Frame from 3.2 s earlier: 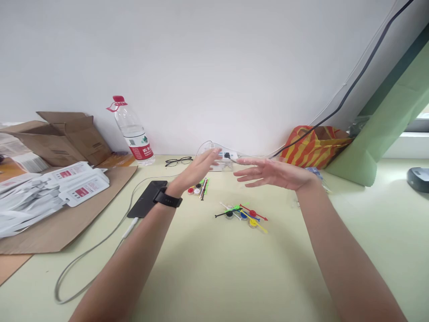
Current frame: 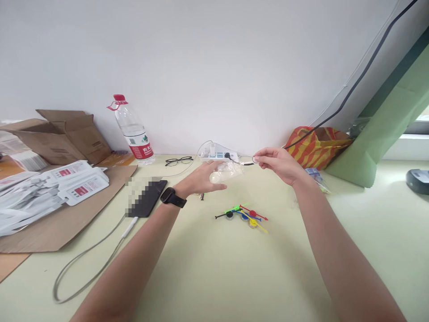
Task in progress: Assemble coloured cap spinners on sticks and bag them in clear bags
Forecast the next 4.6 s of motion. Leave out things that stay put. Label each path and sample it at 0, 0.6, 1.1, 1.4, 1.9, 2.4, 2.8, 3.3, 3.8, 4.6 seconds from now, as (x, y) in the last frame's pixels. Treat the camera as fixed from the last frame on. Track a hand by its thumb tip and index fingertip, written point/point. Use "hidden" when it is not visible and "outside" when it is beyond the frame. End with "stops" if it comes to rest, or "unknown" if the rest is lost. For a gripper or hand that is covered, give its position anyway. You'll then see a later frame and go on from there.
clear plastic bag: (226, 173) (230, 177) (226, 172) (227, 171) (217, 158) (226, 166) (221, 158) (224, 159) (226, 175) (230, 176)
white cap spinner: (255, 160) (234, 177) (217, 184) (217, 191) (213, 178) (229, 188) (217, 179) (214, 180) (216, 189) (217, 191)
green cap spinner: (237, 208) (237, 208) (237, 208) (237, 208) (237, 208) (237, 209) (237, 209) (242, 186) (259, 153) (246, 167)
left hand: (227, 188)/(228, 163) (227, 191)/(228, 167) (228, 179)/(237, 167) (228, 177)/(240, 171) (215, 158)/(231, 153) (235, 175)/(254, 157) (219, 160)/(236, 152) (222, 167)/(234, 158) (230, 180)/(238, 173) (233, 181)/(242, 174)
right hand: (253, 161)/(255, 160) (246, 165)/(247, 168) (247, 171)/(245, 169) (249, 161)/(249, 165) (240, 186)/(238, 187) (232, 213)/(231, 212) (234, 208)/(233, 207) (239, 187)/(243, 188) (266, 148)/(268, 146) (253, 162)/(248, 160)

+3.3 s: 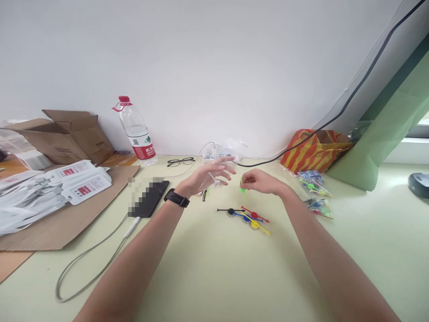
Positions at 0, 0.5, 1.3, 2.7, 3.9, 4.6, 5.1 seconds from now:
clear plastic bag: (227, 160) (228, 176) (232, 177) (233, 180) (236, 180) (238, 176) (247, 173)
white cap spinner: (217, 181) (219, 190) (220, 191) (219, 193) (221, 194) hidden hidden
green cap spinner: (243, 188) (262, 155) (248, 168) (252, 173) (244, 182) (229, 190) (236, 186)
left hand: (225, 168)/(236, 160) (232, 181)/(239, 174) (235, 182)/(244, 175) (235, 183)/(244, 178) (236, 183)/(244, 178) (227, 167)/(247, 179) (249, 192)/(246, 192)
right hand: (241, 188)/(245, 190) (268, 150)/(270, 148) (256, 164)/(250, 162) (257, 173)/(256, 175) (254, 170)/(250, 173) (259, 160)/(259, 164) (260, 151)/(262, 163)

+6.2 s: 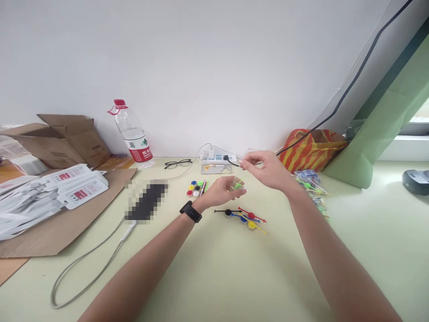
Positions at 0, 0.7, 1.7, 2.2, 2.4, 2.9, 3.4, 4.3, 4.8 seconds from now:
clear plastic bag: (244, 173) (224, 180) (235, 187) (234, 186) (230, 186) stops
green cap spinner: (238, 186) (222, 182) (232, 194) (229, 190) (227, 191) (224, 187) (228, 191) stops
black cap spinner: (228, 212) (225, 214) (244, 170) (235, 184) (231, 186) (228, 181) (233, 186) hidden hidden
red cap spinner: (251, 216) (251, 216) (251, 216) (251, 216) (251, 216) (242, 204) (244, 160) (238, 184) (239, 186)
blue cap spinner: (243, 219) (243, 219) (243, 219) (243, 219) (243, 219) (243, 219) (243, 219) (243, 219) (237, 211)
left hand: (249, 191)/(245, 189) (234, 187)/(230, 179) (244, 197)/(241, 191) (242, 192)/(239, 186) (239, 193)/(235, 183) (236, 189)/(233, 181) (239, 193)/(237, 186) (239, 191)/(237, 184) (239, 195)/(237, 185)
right hand: (242, 161)/(244, 170) (231, 215)/(229, 217) (248, 163)/(245, 165) (248, 164)/(248, 167) (243, 184)/(243, 188) (240, 200)/(240, 201) (251, 157)/(249, 158) (246, 174)/(243, 177) (233, 212)/(234, 211)

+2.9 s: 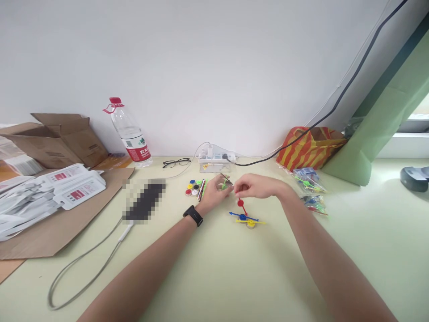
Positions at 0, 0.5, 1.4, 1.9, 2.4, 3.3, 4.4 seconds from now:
clear plastic bag: (226, 182) (230, 185) (231, 184) (228, 183) (234, 187) (229, 184) (234, 189)
red cap spinner: (241, 203) (242, 159) (236, 183) (238, 186) (240, 189) (235, 184) (241, 193)
blue cap spinner: (243, 217) (243, 217) (243, 217) (236, 211) (241, 157) (226, 186) (231, 189)
yellow cap spinner: (251, 223) (251, 223) (251, 223) (251, 223) (251, 223) (250, 224) (237, 168)
left hand: (235, 188)/(232, 180) (238, 193)/(236, 185) (238, 190)/(236, 183) (238, 195)/(236, 185) (243, 194)/(241, 188) (236, 192)/(234, 183) (242, 190)/(242, 192)
right hand: (239, 199)/(239, 201) (250, 156)/(248, 157) (245, 173)/(241, 176) (232, 212)/(233, 210) (245, 153)/(245, 159) (244, 229)/(238, 226) (241, 161)/(235, 162)

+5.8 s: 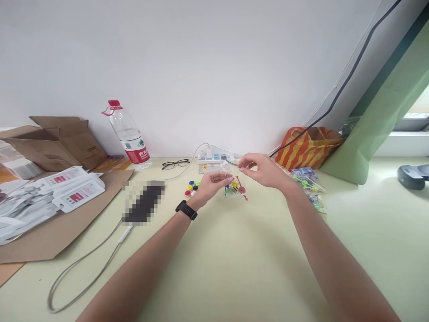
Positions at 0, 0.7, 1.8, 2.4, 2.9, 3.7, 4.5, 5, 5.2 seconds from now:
clear plastic bag: (235, 184) (234, 189) (245, 175) (227, 175) (229, 177) (230, 176) (227, 184) stops
green cap spinner: (230, 191) (232, 200) (243, 184) (225, 184) (227, 188) (228, 187) (224, 195) (220, 191) (220, 194)
red cap spinner: (241, 190) (243, 194) (253, 179) (236, 183) (240, 185) (240, 184) (236, 193) (231, 189) (232, 192)
blue cap spinner: (229, 187) (229, 193) (241, 177) hidden hidden hidden hidden hidden hidden
yellow cap spinner: (235, 185) (235, 190) (248, 177) (228, 180) (232, 182) (232, 182) (228, 189) (224, 185) (225, 187)
left hand: (233, 180)/(234, 178) (233, 188)/(233, 188) (233, 197)/(231, 198) (222, 168)/(222, 167) (217, 164)/(219, 161) (222, 164)/(223, 159) (230, 173)/(231, 176) (224, 167)/(222, 170) (225, 167)/(224, 170)
right hand: (242, 170)/(240, 171) (238, 176)/(237, 168) (251, 163)/(255, 164) (234, 166)/(235, 164) (243, 162)/(240, 161) (239, 166)/(236, 163) (230, 170)/(232, 176) (238, 164)/(238, 166) (233, 167)/(233, 169)

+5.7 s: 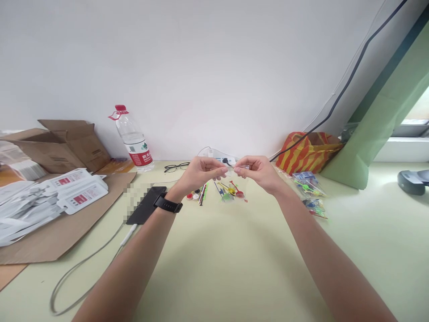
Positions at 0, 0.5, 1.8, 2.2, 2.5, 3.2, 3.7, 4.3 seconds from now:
clear plastic bag: (230, 185) (230, 182) (230, 177) (230, 175) (231, 174) (231, 186) (230, 189) (227, 189)
green cap spinner: (227, 196) (226, 192) (225, 186) (225, 183) (226, 182) (227, 195) (225, 199) (221, 196)
red cap spinner: (240, 194) (241, 190) (239, 183) (239, 180) (240, 181) (241, 191) (240, 193) (236, 194)
yellow cap spinner: (231, 191) (232, 186) (231, 179) (231, 176) (232, 176) (233, 188) (231, 190) (228, 190)
left hand: (229, 171)/(229, 171) (227, 169)/(227, 169) (223, 163)/(222, 163) (221, 162)/(221, 163) (229, 166)/(228, 159) (223, 175)/(220, 176) (233, 176)/(230, 182) (220, 174)/(216, 178)
right hand: (234, 171)/(235, 170) (238, 170)/(237, 167) (239, 163)/(238, 161) (244, 162)/(239, 163) (238, 165)/(236, 160) (238, 172)/(242, 179) (233, 176)/(237, 181) (236, 177)/(241, 182)

